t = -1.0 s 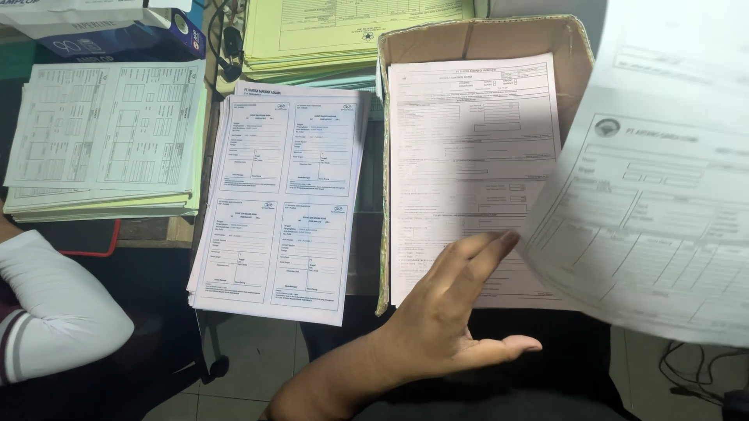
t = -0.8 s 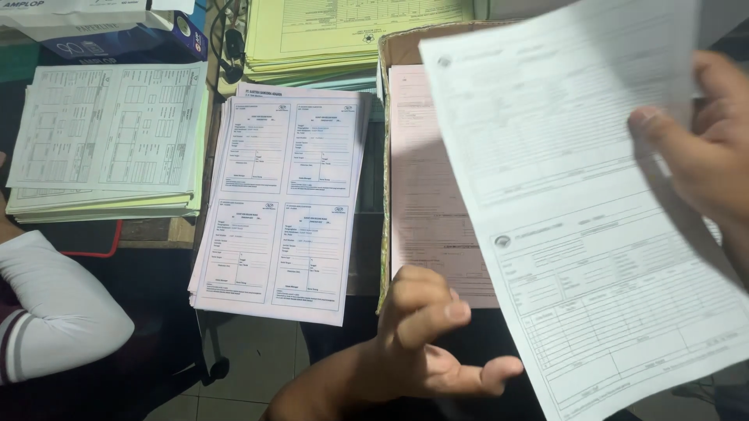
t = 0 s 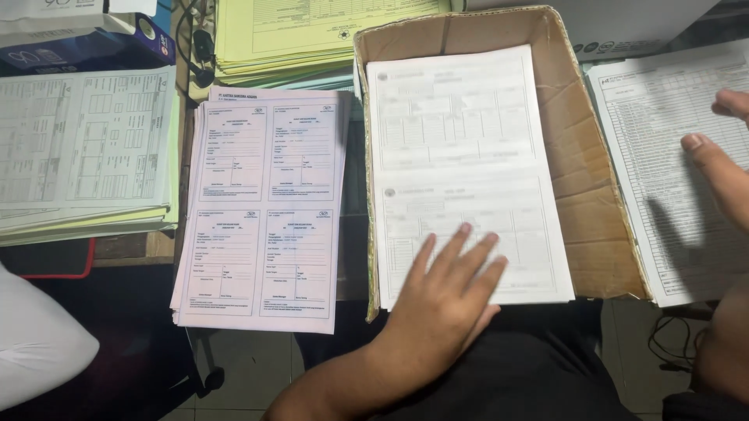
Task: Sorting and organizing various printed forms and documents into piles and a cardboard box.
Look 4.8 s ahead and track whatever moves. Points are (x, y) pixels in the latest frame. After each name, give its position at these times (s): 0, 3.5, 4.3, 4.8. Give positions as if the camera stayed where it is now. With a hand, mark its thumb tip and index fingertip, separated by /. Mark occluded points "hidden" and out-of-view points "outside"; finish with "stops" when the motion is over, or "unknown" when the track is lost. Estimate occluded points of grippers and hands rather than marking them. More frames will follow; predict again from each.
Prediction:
white two-section order form: (466, 175) (450, 72) stops
pink four-panel voucher sheet: (263, 212) (249, 217) (471, 209) (467, 220)
white checklist form: (685, 175) (658, 164) stops
left hand: (497, 319)/(504, 265) (318, 254)/(303, 249) (538, 298)/(572, 282) (462, 350)/(526, 285)

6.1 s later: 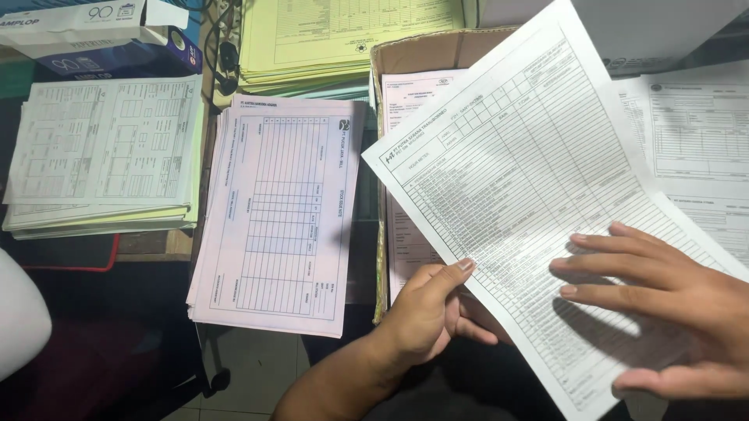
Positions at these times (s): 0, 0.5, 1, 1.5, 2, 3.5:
white checklist form: (562, 210) (515, 210) (477, 193) stops
left hand: (469, 261)/(497, 274) (416, 247)/(485, 270) outside/(391, 395) (376, 362)/(352, 350) (349, 322)/(376, 216) (353, 289)/(354, 246)
right hand: (619, 383)/(567, 290) (650, 311)/(617, 269) (541, 306)/(514, 281) (547, 336)/(531, 280) (676, 247)/(603, 173) (635, 206)/(669, 204)

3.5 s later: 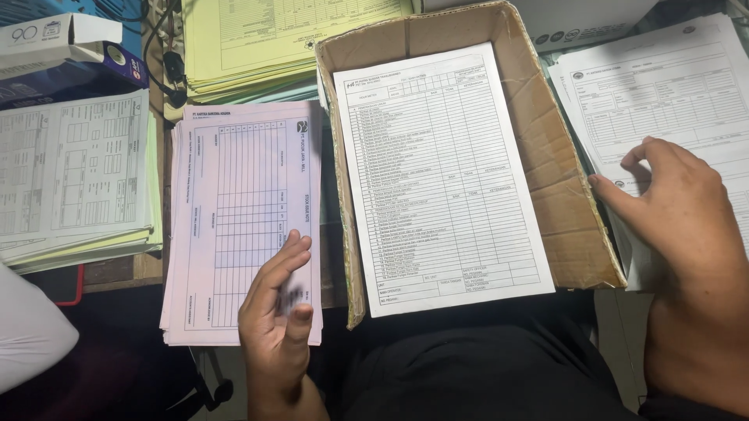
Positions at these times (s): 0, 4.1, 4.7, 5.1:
pink goods issue table form: (248, 225) (240, 223) (239, 207) (364, 262)
left hand: (307, 306)/(310, 257) (289, 267)/(293, 247) (277, 262)/(261, 255) (478, 306)/(502, 274)

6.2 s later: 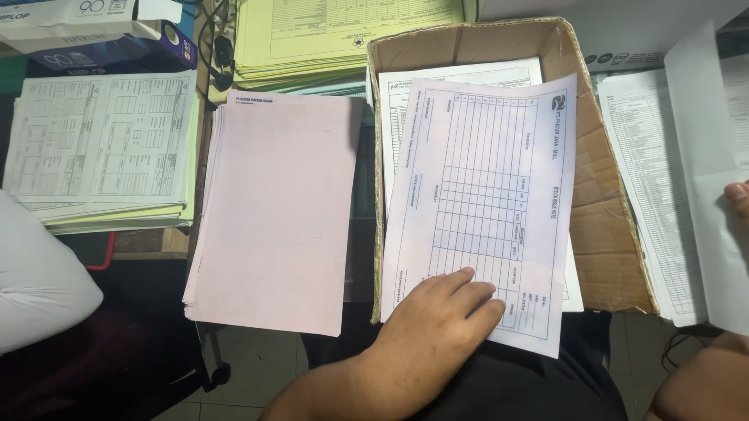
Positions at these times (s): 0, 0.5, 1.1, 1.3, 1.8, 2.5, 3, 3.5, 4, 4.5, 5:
pink goods issue table form: (482, 210) (473, 193) (404, 262) (404, 262) (404, 262) (404, 262) hidden hidden hidden hidden hidden
white two-section order form: (677, 187) (656, 193) (510, 211) (513, 239) (478, 235) (477, 193) stops
left hand: (471, 317)/(495, 306) (489, 290)/(490, 303) (501, 326)/(522, 282) (468, 276)/(485, 259) (422, 248)/(475, 222) (467, 393)/(495, 303) (383, 409)/(428, 368) (382, 324)/(367, 275) (444, 336)/(368, 240) (440, 326)/(366, 242) (433, 329)/(370, 242)

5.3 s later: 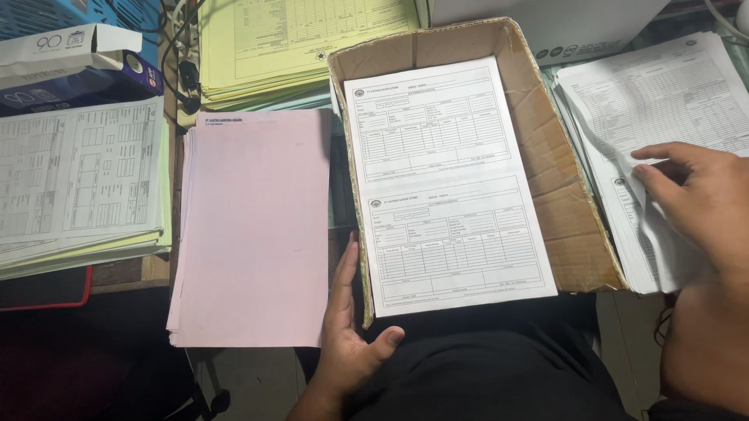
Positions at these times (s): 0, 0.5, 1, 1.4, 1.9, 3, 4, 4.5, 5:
white dense grid inspection form: (667, 146) (674, 144) (661, 146) (637, 149) (613, 157) (610, 147) stops
left hand: (402, 330)/(352, 245) (379, 339)/(345, 253) (379, 334)/(353, 256) (341, 325)/(322, 275) (335, 272)/(304, 245) (293, 265)/(255, 279) (297, 270)/(286, 259) (303, 276)/(287, 264) (283, 265)/(272, 254)
right hand: (640, 167)/(634, 157) (600, 189)/(627, 154) (608, 181)/(624, 178) (632, 169)/(634, 172) (634, 178)/(637, 188) (617, 179)/(620, 177) unknown

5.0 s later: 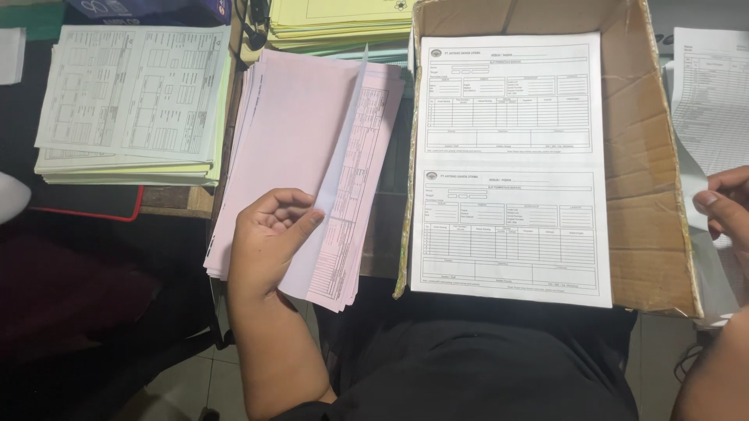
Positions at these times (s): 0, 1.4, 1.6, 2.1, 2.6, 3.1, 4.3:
blank pink letterhead sheet: (298, 175) (508, 197) (502, 167) (431, 174) (431, 174) (431, 174) hidden
white dense grid inspection form: (716, 152) (702, 186) (628, 194) (585, 177) (546, 183) (507, 178) (494, 168)
left hand: (322, 216)/(313, 203) (540, 304)/(593, 262) (510, 271)/(542, 229) (484, 237)/(501, 262) (470, 240)/(482, 206) (449, 282)/(369, 201) (364, 290)/(364, 206)
right hand: (700, 193)/(704, 193) (735, 246)/(699, 243) (617, 244)/(609, 236) (515, 300)/(483, 256) (569, 365)/(527, 283) (604, 302)/(578, 272) outside

